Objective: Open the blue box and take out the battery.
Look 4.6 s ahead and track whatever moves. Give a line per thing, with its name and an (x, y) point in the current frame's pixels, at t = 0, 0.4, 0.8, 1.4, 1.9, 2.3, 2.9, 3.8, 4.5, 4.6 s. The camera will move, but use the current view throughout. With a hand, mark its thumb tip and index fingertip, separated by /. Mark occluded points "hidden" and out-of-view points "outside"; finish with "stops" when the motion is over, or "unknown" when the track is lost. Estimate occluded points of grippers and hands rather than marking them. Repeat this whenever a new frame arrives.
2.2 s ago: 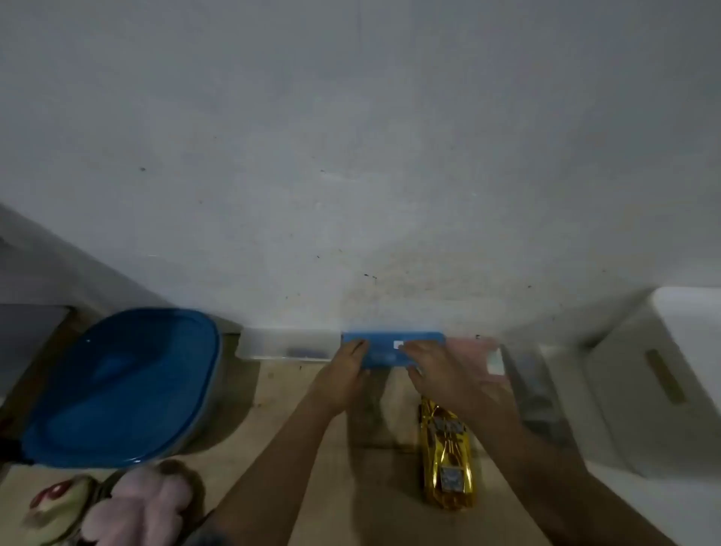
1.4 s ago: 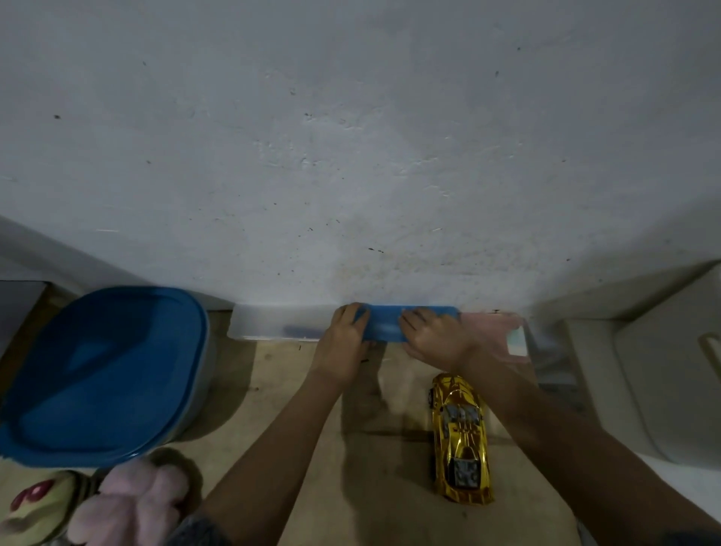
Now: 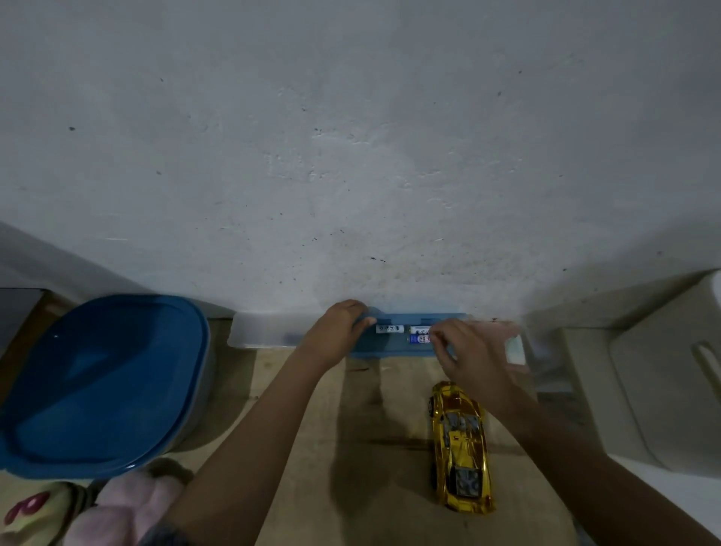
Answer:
bunch of white and blue batteries: (408, 333) (408, 333) (363, 337) (360, 344) (378, 344) hidden hidden (385, 373) (401, 367) (401, 367)
left hand: (372, 314)/(369, 309) (373, 312)/(370, 304) (372, 313)/(374, 309) (370, 314)/(372, 307) (372, 309)/(371, 304) (370, 309)/(371, 311) (371, 309)/(370, 307) (371, 315)/(372, 307) (366, 349)/(369, 330) (366, 346)/(371, 323)
right hand: (432, 337)/(427, 335) (395, 345)/(393, 326) (372, 353)/(382, 348) (405, 353)/(419, 348) (387, 350)/(393, 337) (353, 337)/(365, 318) (341, 334)/(351, 342) (398, 381)/(388, 362) (426, 359)/(419, 343) (429, 364)/(419, 347)

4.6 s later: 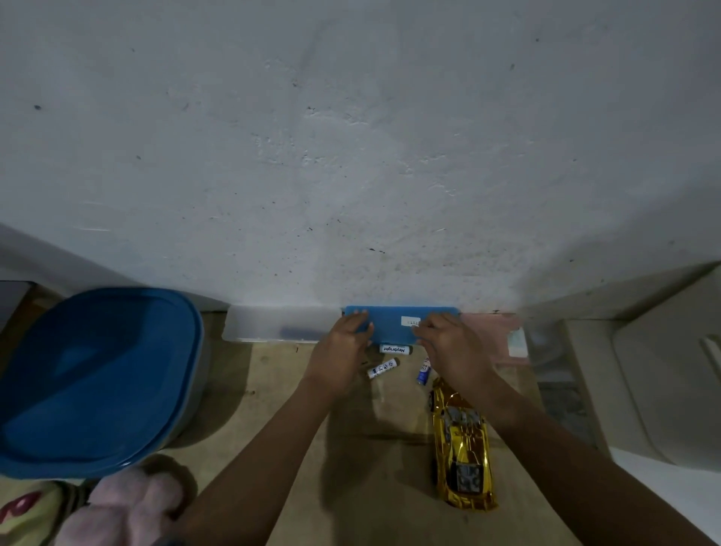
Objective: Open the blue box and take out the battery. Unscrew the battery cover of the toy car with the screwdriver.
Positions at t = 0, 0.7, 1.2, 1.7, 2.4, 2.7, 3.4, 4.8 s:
clear plastic box: (283, 323) (283, 323) (283, 323) (276, 324) (276, 321) (271, 324) (277, 324) (282, 338)
black-handled screwdriver: hidden hidden hidden hidden hidden (278, 323) (289, 336) (514, 467)
left hand: (365, 338)/(369, 314) (260, 362)/(243, 346) (255, 348)/(220, 331) (245, 335)/(227, 325) (243, 332)/(224, 320) (241, 336)/(220, 323) (238, 346)/(224, 324) (491, 449)/(450, 398)
right hand: (428, 356)/(419, 338) (319, 368)/(305, 357) (302, 358)/(288, 324) (296, 350)/(286, 319) (300, 353)/(290, 319) (284, 320)/(283, 311) (301, 330)/(299, 329) (502, 464)/(508, 471)

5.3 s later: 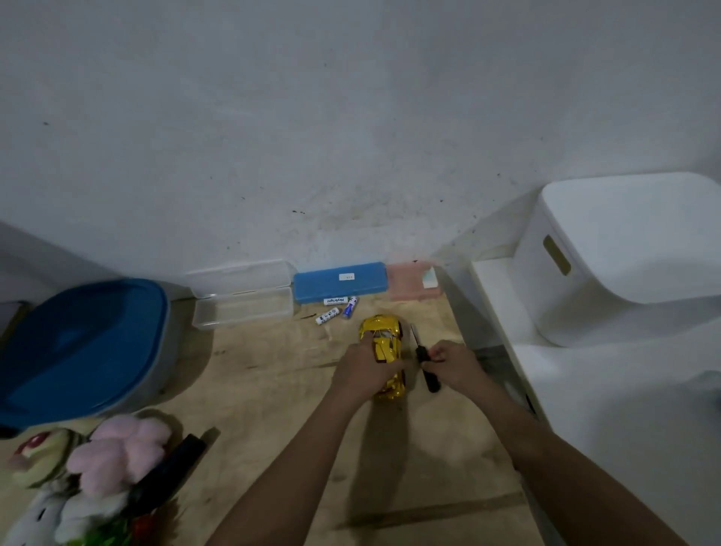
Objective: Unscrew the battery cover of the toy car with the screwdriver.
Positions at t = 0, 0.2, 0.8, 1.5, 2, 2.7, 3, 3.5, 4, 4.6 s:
gold toy car: (384, 356) (362, 352) (335, 303) (350, 305) (358, 311) (309, 378) (277, 363) (268, 249) (276, 239) (277, 269)
black-handled screwdriver: (425, 359) (425, 367) (425, 367) (425, 367) (425, 367) (424, 357) (388, 325) (332, 200) (331, 195) (304, 236)
black battery cover: hidden hidden (338, 301) (353, 303) (360, 309) (312, 376) (281, 358) (276, 246) (284, 237) (286, 265)
left hand: (402, 357)/(370, 326) (366, 339)/(365, 339) (322, 294)/(331, 274) (375, 352)/(341, 256) (369, 353)/(352, 284) (324, 415)/(304, 357) (300, 393)/(269, 334) (300, 289)/(260, 219) (305, 280)/(270, 211) (297, 307)/(277, 243)
right hand: (424, 365)/(428, 359) (419, 339)/(417, 333) (351, 250)/(348, 240) (354, 238)/(345, 215) (357, 250)/(351, 232) (420, 366)/(434, 363) (389, 323)/(392, 331) (346, 183)/(346, 182) (352, 182)/(352, 181) (319, 226)/(316, 219)

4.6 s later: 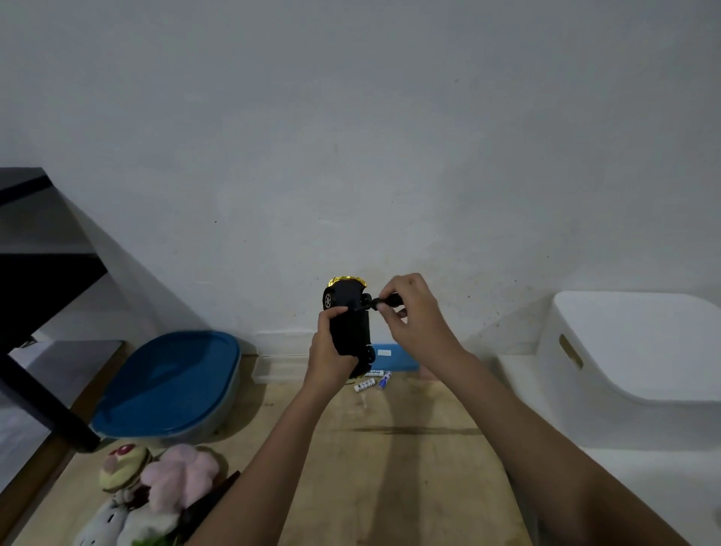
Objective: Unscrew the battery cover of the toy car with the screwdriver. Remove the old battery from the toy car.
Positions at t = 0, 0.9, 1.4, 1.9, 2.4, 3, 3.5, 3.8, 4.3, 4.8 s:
gold toy car: (348, 326) (340, 344) (329, 340) (327, 341) (327, 392) (336, 426) (338, 412) (343, 404) (331, 408) (308, 423)
black-handled screwdriver: (379, 302) (361, 325) (356, 326) (353, 322) (431, 370) (442, 430) (435, 434) (427, 437) stops
black battery cover: (350, 328) (340, 345) (328, 342) (327, 343) (327, 392) (337, 425) (338, 411) (342, 403) (331, 407) (402, 428)
left hand: (353, 361)/(347, 311) (351, 379)/(337, 327) (335, 366)/(324, 325) (334, 366)/(320, 326) (335, 416)/(320, 376) (341, 452)/(330, 408) (344, 437)/(333, 394) (345, 431)/(337, 387) (334, 433)/(325, 386) (315, 450)/(299, 400)
right hand: (381, 300)/(380, 296) (362, 313)/(354, 299) (360, 301)/(371, 297) (359, 314)/(354, 301) (440, 378)/(439, 376) (451, 455)/(453, 447) (387, 400)/(378, 390) (357, 394)/(350, 378) (342, 395)/(343, 388) (413, 424)/(413, 417)

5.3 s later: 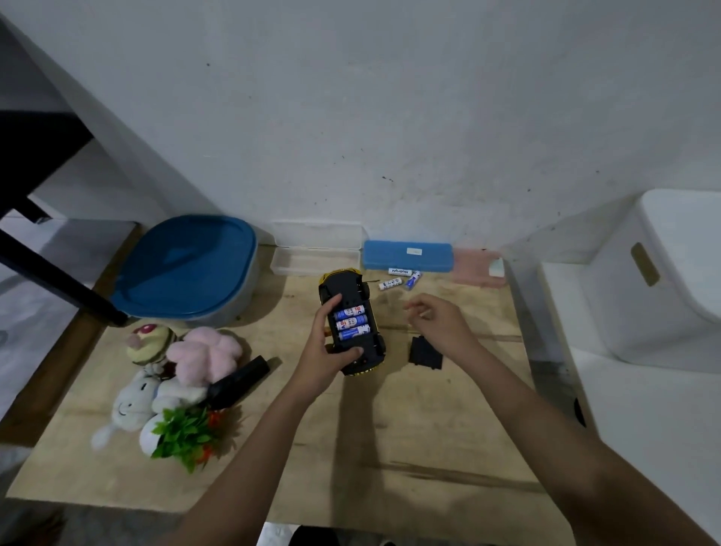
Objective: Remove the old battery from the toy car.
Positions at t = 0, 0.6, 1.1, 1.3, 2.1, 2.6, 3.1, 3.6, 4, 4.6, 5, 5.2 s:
gold toy car: (351, 322) (370, 301) (362, 298) (359, 299) (365, 284) (377, 281) (377, 277) (369, 282) (359, 281) stops
blue and white AA battery: (349, 313) (369, 291) (361, 289) (358, 290) hidden hidden hidden hidden hidden (438, 301) (442, 311) (444, 317)
blue and white AA battery: (351, 322) (371, 302) (364, 299) (359, 300) (366, 285) (383, 284) (382, 282) (369, 284) (399, 244) (433, 283) (432, 298) hidden
blue and white AA battery: (354, 332) (375, 311) (366, 309) (362, 311) (369, 297) (389, 292) (382, 294) (375, 295) (364, 294) stops
left hand: (359, 352)/(343, 297) (379, 330)/(362, 277) (371, 330)/(353, 273) (368, 334)/(350, 275) (379, 317)/(352, 255) (397, 328)/(373, 256) (395, 329)/(373, 251) (386, 331)/(359, 252) (375, 330)/(348, 251) stops
right hand: (407, 312)/(401, 308) (388, 289)/(378, 282) (382, 285)/(378, 282) (369, 289)/(376, 285) (397, 261)/(395, 260) (368, 286)/(396, 274) (370, 283)/(396, 278) (370, 290)/(363, 268) (395, 243)/(397, 249) (418, 253)/(422, 278) (429, 252)/(426, 278) (416, 252)/(406, 275)

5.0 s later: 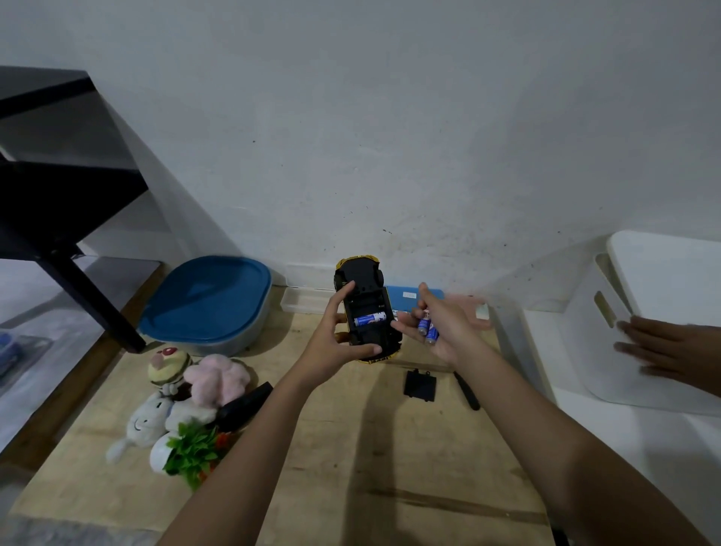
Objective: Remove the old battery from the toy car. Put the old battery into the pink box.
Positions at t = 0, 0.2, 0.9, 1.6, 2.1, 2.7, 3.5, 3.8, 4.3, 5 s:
gold toy car: (367, 308) (365, 306) (365, 297) (365, 300) (360, 300) (355, 314) (345, 354) (356, 353) (350, 362) (350, 362)
blue and white AA battery: (433, 334) (434, 339) hidden hidden hidden (434, 324) (441, 372) hidden hidden hidden
blue and white AA battery: (424, 323) hidden hidden hidden hidden (440, 311) (433, 359) (448, 354) hidden hidden
blue and white AA battery: (370, 319) (368, 316) (371, 309) (371, 309) (371, 293) (436, 294) (450, 330) (455, 342) (480, 325) (478, 326)
left hand: (381, 350)/(357, 283) (380, 348)/(355, 281) (383, 340)/(352, 274) (380, 341)/(352, 275) (374, 340)/(346, 274) (367, 346)/(342, 286) (360, 372)/(340, 335) (380, 371)/(361, 332) (392, 345)/(381, 312) (452, 321)/(448, 312)
right hand: (421, 286)/(419, 306) (410, 285)/(402, 303) (394, 296)/(386, 304) (379, 308)/(376, 292) (382, 281)/(382, 285) (432, 287)/(433, 291) (419, 332)/(419, 344) (434, 330)/(434, 340) (466, 322)/(466, 327) (468, 326)/(468, 310)

